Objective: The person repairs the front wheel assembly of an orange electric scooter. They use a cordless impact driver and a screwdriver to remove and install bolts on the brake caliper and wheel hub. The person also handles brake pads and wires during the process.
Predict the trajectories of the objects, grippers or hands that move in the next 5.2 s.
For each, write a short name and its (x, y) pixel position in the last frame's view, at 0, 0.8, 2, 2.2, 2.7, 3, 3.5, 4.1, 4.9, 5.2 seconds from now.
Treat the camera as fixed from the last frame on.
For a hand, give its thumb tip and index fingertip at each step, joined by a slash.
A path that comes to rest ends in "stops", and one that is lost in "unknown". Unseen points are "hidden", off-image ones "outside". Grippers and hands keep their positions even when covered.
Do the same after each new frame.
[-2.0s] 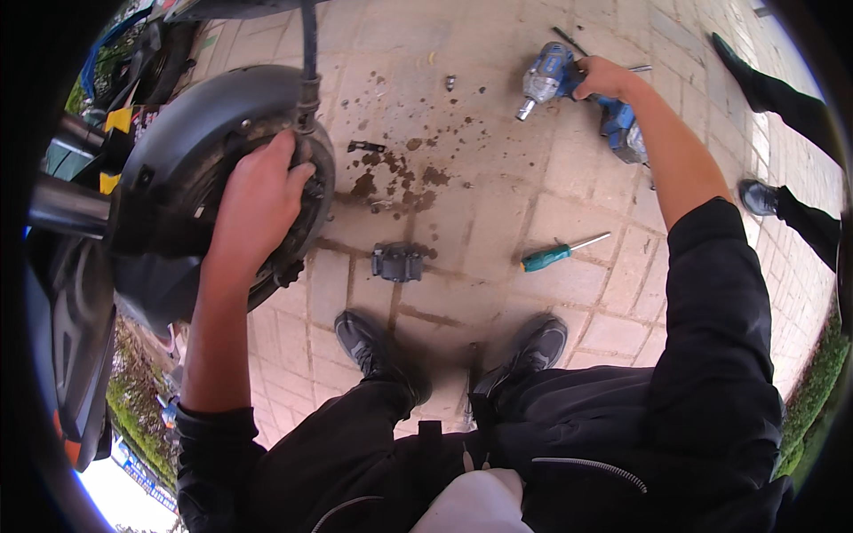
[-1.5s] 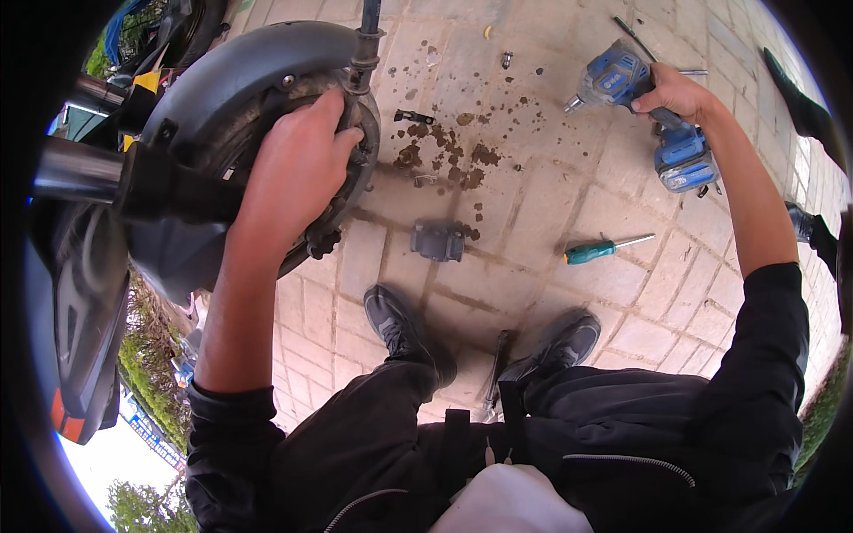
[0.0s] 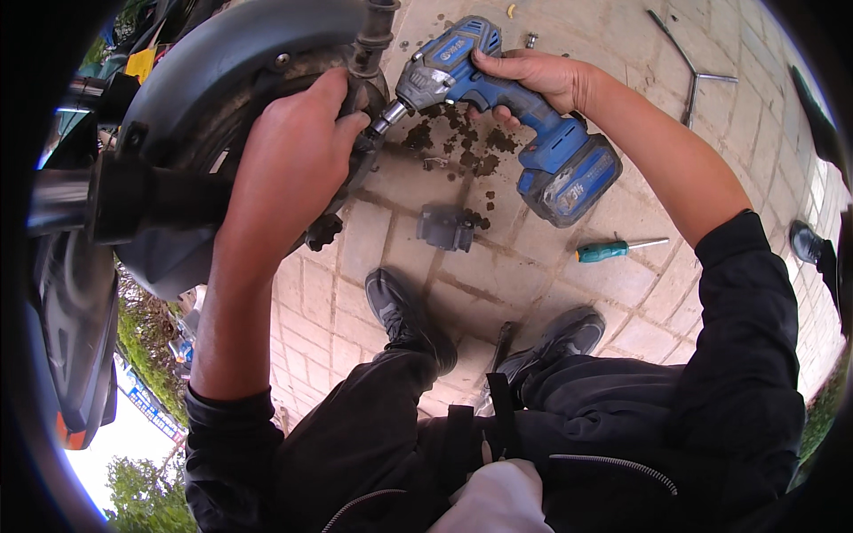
blue cordless impact driver: (507, 104) (502, 106) (499, 109) (499, 109) (499, 109) (499, 111) (500, 113) (573, 103) (701, 246) (735, 282)
black rubber brake hose: (378, 20) (377, 25) (352, 46) (354, 46) (355, 46) (351, 49) (351, 53) (383, 55) (394, 38) (394, 38)
left hand: (360, 115)/(338, 108) (361, 114)/(336, 108) (346, 134)/(339, 118) (349, 134)/(341, 119) (351, 134)/(341, 120) (345, 134)/(337, 119) (351, 137)/(340, 121) (329, 176)/(327, 119) (399, 346)/(397, 319) (395, 309)/(400, 269)

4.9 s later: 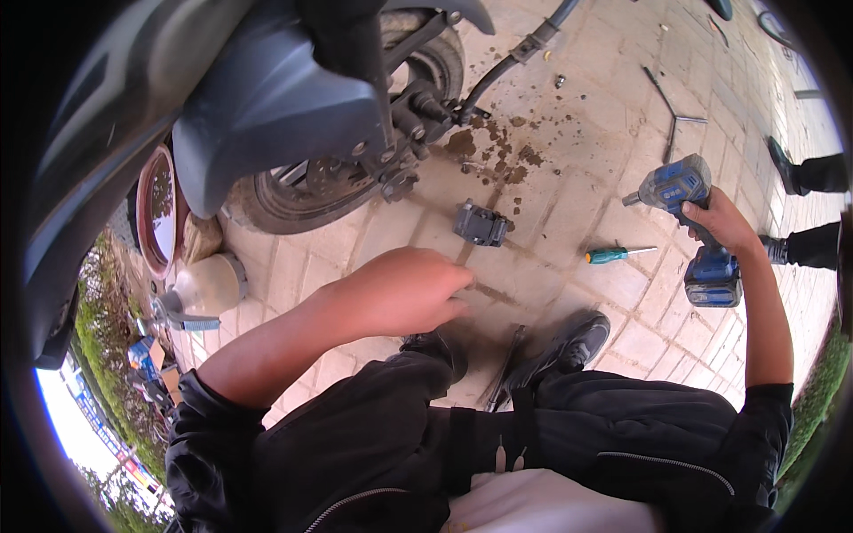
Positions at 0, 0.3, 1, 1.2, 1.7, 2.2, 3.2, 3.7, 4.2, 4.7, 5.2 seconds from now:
blue cordless impact driver: (697, 223) (717, 266) (696, 304) stops
black rubber brake hose: (536, 40) (536, 40) outside outside outside outside outside outside outside outside outside
left hand: (459, 314)/(452, 291) (485, 255)/(486, 222) (536, 19)/(515, 9) (554, 0)/outside (512, 90)/(461, 37) (473, 119)/(426, 94) (477, 41)/(458, 37) (459, 34)/(452, 30) (467, 45)/(453, 32) (443, 84)/(432, 61) (441, 91)/(429, 61)
right hand: (682, 206)/(682, 202) (709, 240)/(703, 247) (685, 194)/(683, 190) (612, 21)/(598, 21) outside outside (480, 36)/(486, 38) outside (620, 20)/outside (522, 111)/(524, 104) (474, 114)/(461, 109)

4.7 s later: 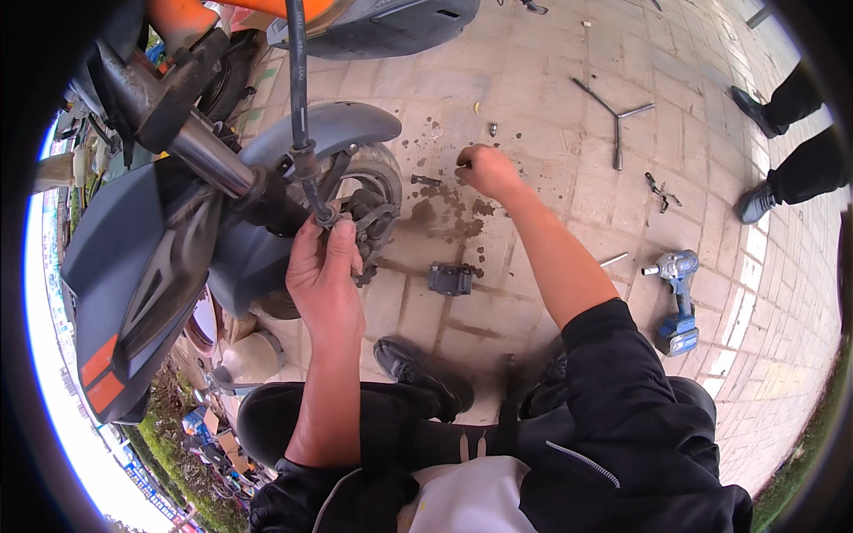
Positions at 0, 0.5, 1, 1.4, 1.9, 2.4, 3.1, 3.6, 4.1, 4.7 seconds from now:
black rubber brake hose: (303, 153) (307, 156) (313, 160) (318, 164) (312, 153) (315, 139) (308, 147) (312, 180) (362, 171) (405, 154)
black metal hose clamp bracket: (426, 180) (418, 181) (467, 165) (508, 154) (558, 142) (577, 190) (432, 147) (412, 185) (437, 160) (382, 178)
left hand: (344, 223)/(338, 203) (344, 228)/(337, 202) (344, 234)/(337, 209) (346, 234)/(338, 210) (349, 226)/(345, 201) (351, 221)/(350, 194) (345, 226)/(341, 200) (347, 231)/(341, 206) (373, 219)/(371, 192) (392, 197)/(359, 174)
right hand: (464, 171)/(466, 162) (429, 183)/(418, 181) (435, 175)/(430, 174) (420, 178)/(419, 179) (566, 147)/(569, 149) (592, 194)/(597, 196) (440, 152)/(446, 159) (416, 180)/(420, 184) (450, 158)/(453, 161) (410, 159)/(422, 151)

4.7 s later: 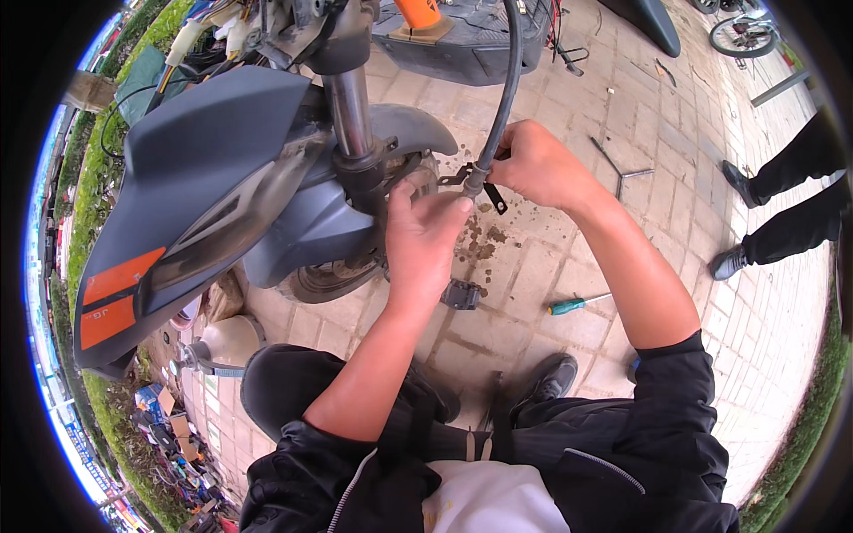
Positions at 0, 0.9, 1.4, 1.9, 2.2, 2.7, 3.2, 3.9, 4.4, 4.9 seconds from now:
black rubber brake hose: (481, 169) (473, 167) (462, 163) (464, 164) (463, 165) (455, 165) (454, 146) (422, 115) (436, 118) (480, 140)
black metal hose clamp bracket: (477, 181) (462, 193) (453, 190) (453, 188) (446, 188) (441, 195) (428, 175) (402, 144) (413, 146) (456, 169)
left hand: (466, 201)/(431, 175) (462, 204)/(428, 174) (480, 235)/(403, 176) (469, 223)/(415, 177) (460, 216)/(423, 186) (436, 207)/(426, 207) (436, 195)/(416, 183) (425, 185)/(410, 168) (419, 178)/(409, 163) (450, 184)/(434, 174)
right hand: (486, 174)/(490, 170) (478, 181)/(467, 180) (470, 180)/(464, 180) (483, 182)/(472, 182) (482, 190)/(472, 182) (474, 199)/(460, 184) (441, 176)/(449, 167) (413, 146)/(430, 143) (430, 152)/(441, 148) (472, 174)/(476, 166)

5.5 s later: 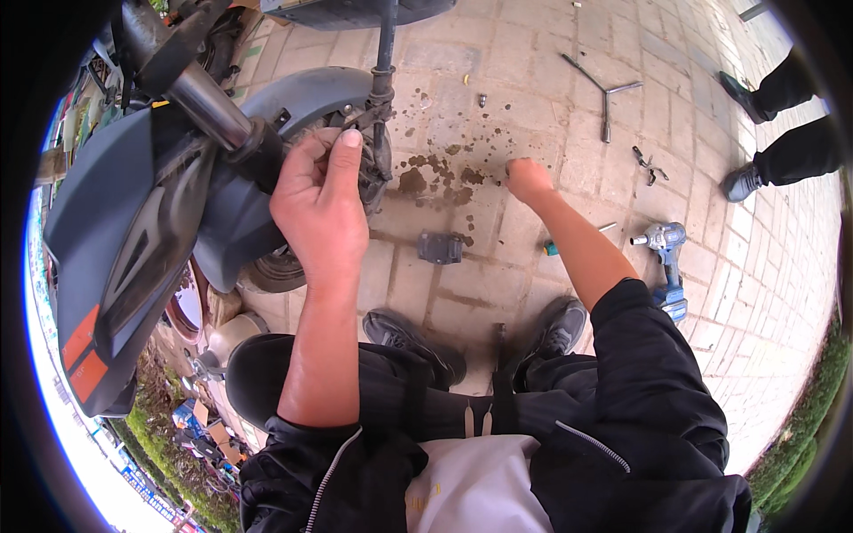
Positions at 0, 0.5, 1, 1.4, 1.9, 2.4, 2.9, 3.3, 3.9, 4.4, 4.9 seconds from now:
black rubber brake hose: (381, 83) (393, 77) (399, 76) (378, 84) (339, 85) (323, 73) (316, 72) (315, 76) (324, 76) (315, 75) (316, 77)
black metal hose clamp bracket: (367, 119) (376, 116) (381, 113) (359, 125) (324, 131) (301, 117) (294, 119) (291, 117) (307, 112) (300, 112) (299, 111)
small silver screw: hidden hidden (386, 125) (356, 133) (313, 139) (301, 121) stops
left hand: (354, 133)/(349, 135) (366, 134)/(353, 128) (373, 136)/(363, 128) (352, 146)/(348, 141) (324, 153)/(318, 141) (346, 163)/(317, 128) (336, 163)/(318, 123) (308, 163)/(324, 112) (305, 144)/(332, 105) (300, 135)/(331, 99) (296, 136)/(321, 97)
right hand: (509, 178)/(512, 175) (499, 182)/(496, 177) (408, 135)/(402, 111) (385, 149)/(370, 136) (340, 138)/(332, 128) (324, 119)/(316, 107) (318, 118)/(313, 110) (317, 120)/(321, 111) (318, 124)/(320, 115) (321, 129)/(320, 121) (317, 121)/(320, 114)

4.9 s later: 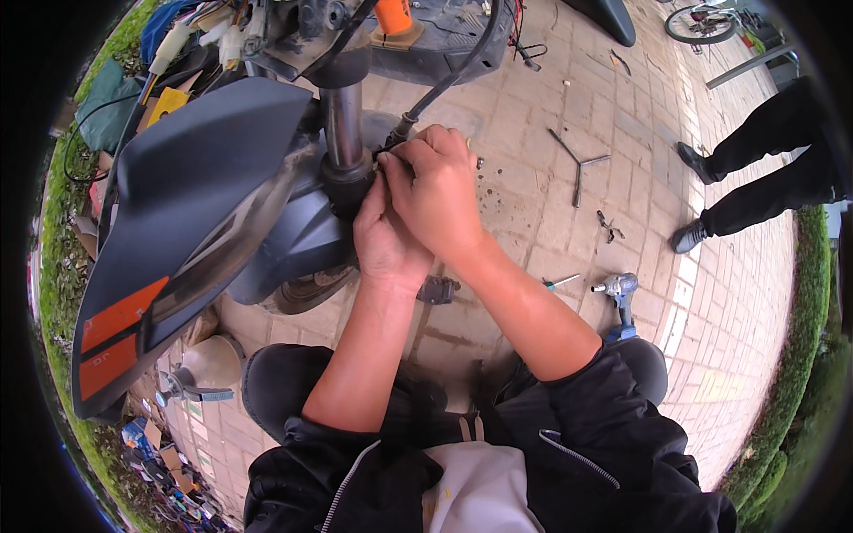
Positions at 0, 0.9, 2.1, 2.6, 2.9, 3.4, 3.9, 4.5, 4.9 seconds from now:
green-handled screwdriver: (553, 284) (539, 285) (468, 232) (471, 220) (476, 216) (467, 223) stops
black rubber brake hose: (404, 127) (384, 126) (403, 125) stops
black metal hose clamp bracket: (384, 151) (367, 153) (386, 151) stops
left hand: (376, 172)/(407, 145) (364, 174)/(383, 154) (384, 190)/(405, 158) (382, 188)/(400, 159) (389, 184)/(401, 159) (405, 177)/(401, 157) stops
right hand: (392, 164)/(396, 159) (533, 282)/(534, 297) (480, 279)/(498, 234) (524, 221)/(508, 221) (534, 227)/(512, 218) (531, 240)/(510, 220) (532, 245)/(508, 233) (551, 247)/(514, 229) (540, 259)/(515, 232)

